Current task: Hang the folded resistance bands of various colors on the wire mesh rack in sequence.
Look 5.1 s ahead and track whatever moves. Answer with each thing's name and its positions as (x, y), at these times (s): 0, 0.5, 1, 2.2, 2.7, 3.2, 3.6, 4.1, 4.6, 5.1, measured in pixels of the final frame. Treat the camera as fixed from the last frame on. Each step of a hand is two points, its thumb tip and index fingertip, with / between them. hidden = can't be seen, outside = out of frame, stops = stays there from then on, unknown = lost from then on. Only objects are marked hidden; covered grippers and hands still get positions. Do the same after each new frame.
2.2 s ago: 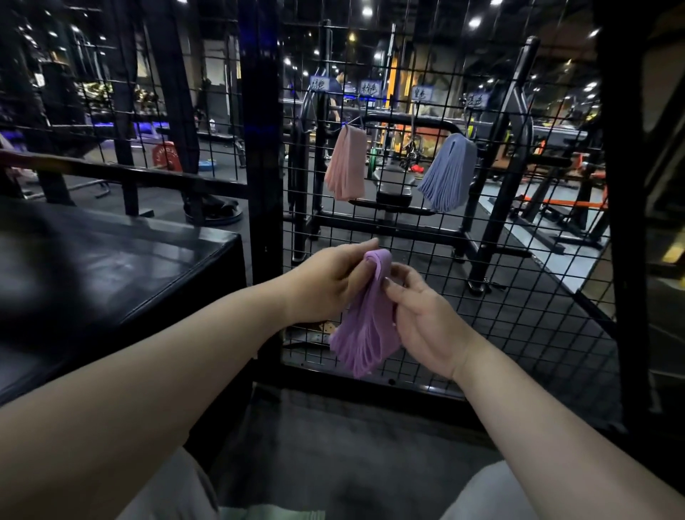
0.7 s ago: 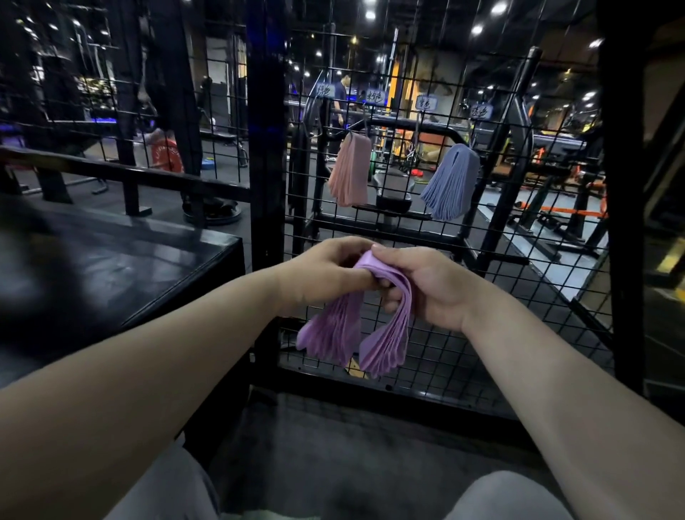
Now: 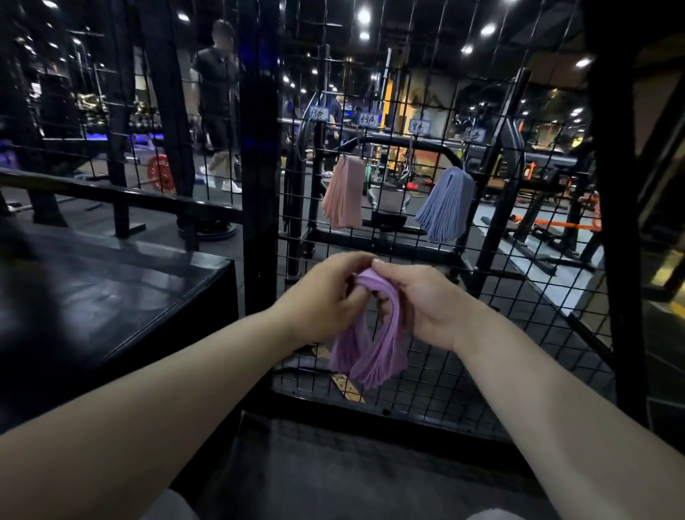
purple resistance band bundle: (371, 327) (375, 297) (383, 257) (401, 175) (379, 193) (409, 208) (396, 204) (398, 208) (399, 196) (399, 193)
left hand: (367, 285)/(380, 263) (378, 251)/(384, 238) (377, 233)/(393, 202) (391, 170)/(394, 162) (381, 149)/(395, 144) (398, 159)/(392, 165) (398, 172)/(397, 178) (393, 184)/(394, 187) (396, 208)/(391, 198) (399, 210)/(393, 206)
right hand: (370, 264)/(353, 286) (373, 229)/(359, 258) (371, 224)/(387, 208) (398, 172)/(405, 173) (419, 165)/(412, 157) (412, 170)/(408, 174) (413, 174)/(408, 180) (410, 176)/(407, 183) (400, 206)/(403, 192) (399, 208)/(402, 199)

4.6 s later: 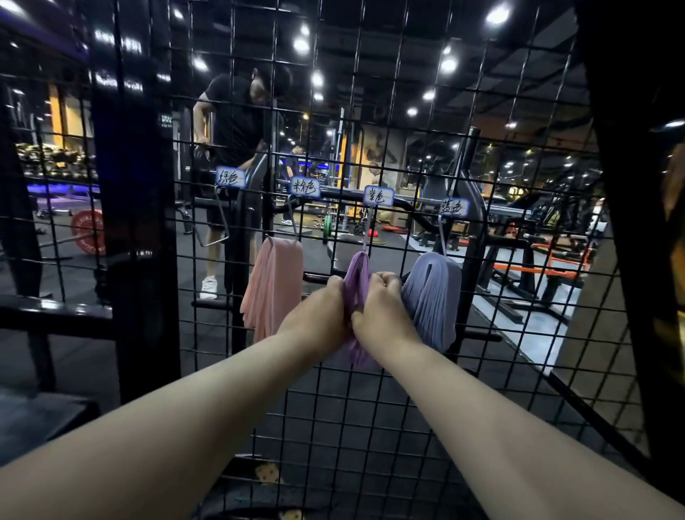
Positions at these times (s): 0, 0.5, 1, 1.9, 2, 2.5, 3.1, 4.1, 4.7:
left hand: (353, 315)/(345, 299) (358, 319)/(348, 312) (346, 322)/(345, 321) (350, 334)/(346, 335) (349, 335)/(346, 322) (340, 333)/(337, 303) (366, 277)/(356, 246) (350, 320)/(355, 328) (338, 363)/(340, 359)
right hand: (359, 311)/(362, 288) (357, 316)/(361, 302) (361, 327)/(363, 326) (357, 333)/(365, 327) (360, 334)/(365, 332) (350, 287)/(371, 317) (365, 256)/(373, 261) (356, 309)/(357, 307) (359, 364)/(358, 374)

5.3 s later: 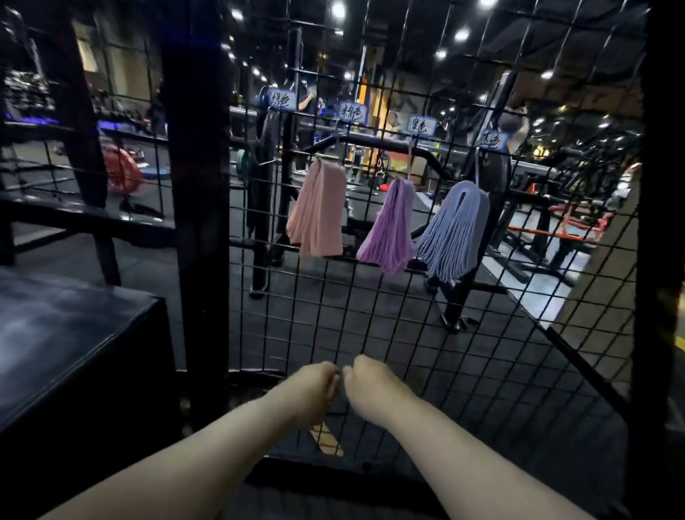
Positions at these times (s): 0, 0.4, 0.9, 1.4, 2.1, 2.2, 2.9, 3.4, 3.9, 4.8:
left hand: (336, 375)/(336, 379) (278, 502)/(283, 494) outside outside outside outside outside outside outside outside
right hand: (352, 364)/(351, 377) (283, 478)/(279, 469) outside outside outside outside outside outside outside outside

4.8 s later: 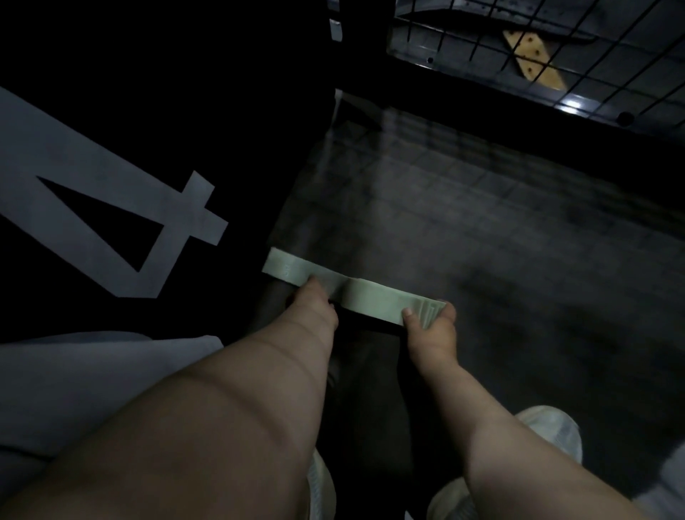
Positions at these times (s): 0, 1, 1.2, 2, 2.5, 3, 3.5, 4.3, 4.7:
green resistance band bundle: (353, 292) (355, 293) (354, 293) (380, 297) (388, 296) (385, 295) (382, 296) (392, 316) (388, 328)
left hand: (322, 272)/(320, 280) (328, 267)/(332, 273) (327, 280)/(331, 278) (375, 327)/(370, 311) (393, 331)/(384, 329) (394, 303)/(367, 283) (397, 327)/(384, 332) (374, 285)/(355, 292) (369, 318)/(361, 306)
right hand: (407, 310)/(434, 304) (406, 310)/(434, 306) (405, 308)/(434, 307) (408, 315)/(429, 308) (408, 309)/(425, 301) (422, 314)/(433, 302) (415, 305)/(419, 312) (395, 338)/(432, 296) (399, 354)/(418, 322)

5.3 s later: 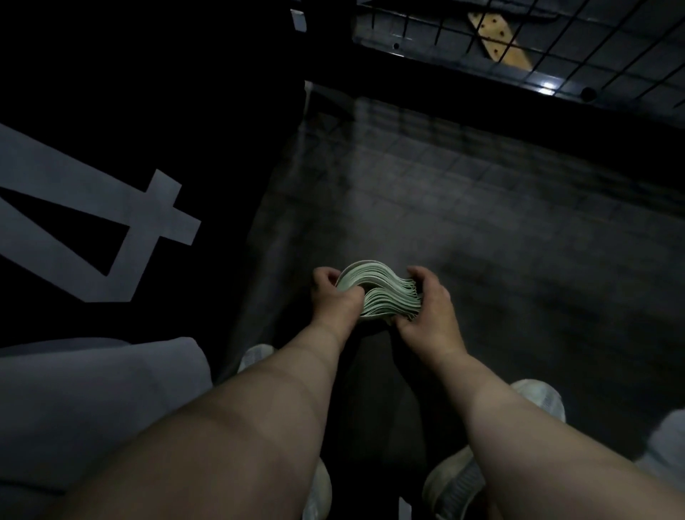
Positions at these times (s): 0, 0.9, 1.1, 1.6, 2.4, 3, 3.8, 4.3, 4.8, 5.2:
green resistance band bundle: (378, 292) (386, 290) (385, 289) (390, 285) (400, 252) (456, 247) hidden hidden hidden hidden
left hand: (353, 291)/(342, 276) (360, 300)/(340, 280) (349, 298)/(343, 281) (364, 288)/(353, 271) (409, 265)/(374, 230) (421, 174)/(394, 103) unknown
right hand: (394, 319)/(408, 271) (372, 329)/(420, 279) (378, 327)/(425, 274) (385, 322)/(429, 272) (414, 242)/(406, 278) (423, 143)/(373, 170) unknown

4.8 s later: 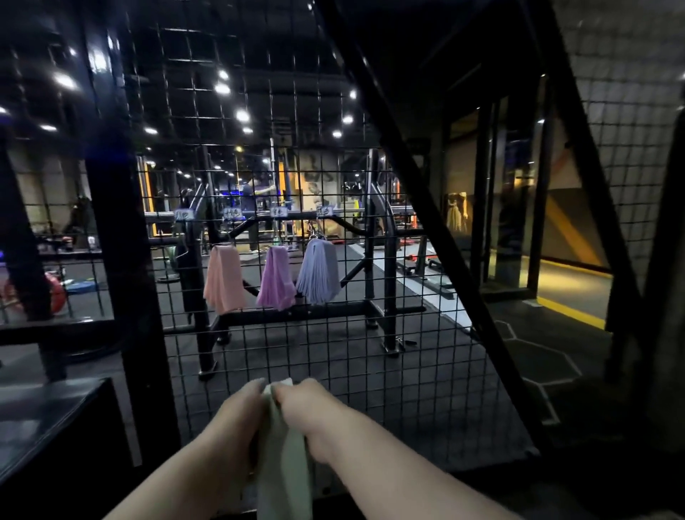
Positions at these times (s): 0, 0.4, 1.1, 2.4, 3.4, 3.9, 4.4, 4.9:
green resistance band bundle: (283, 456) (278, 456) (270, 446) (263, 414) (246, 411) (193, 389) (190, 343) (160, 305)
left hand: (274, 380)/(297, 401) (255, 388)/(273, 401) (221, 402)/(237, 427) (215, 402)/(229, 388) (219, 388)/(227, 367) (214, 324)/(215, 323) (182, 299)/(185, 297) (148, 268)/(156, 253)
right hand: (276, 385)/(284, 393) (279, 383)/(254, 412) (263, 382)/(239, 401) (213, 412)/(224, 366) (211, 424)/(216, 329) (227, 330)/(217, 278) (201, 295)/(200, 285) (170, 264)/(169, 259)

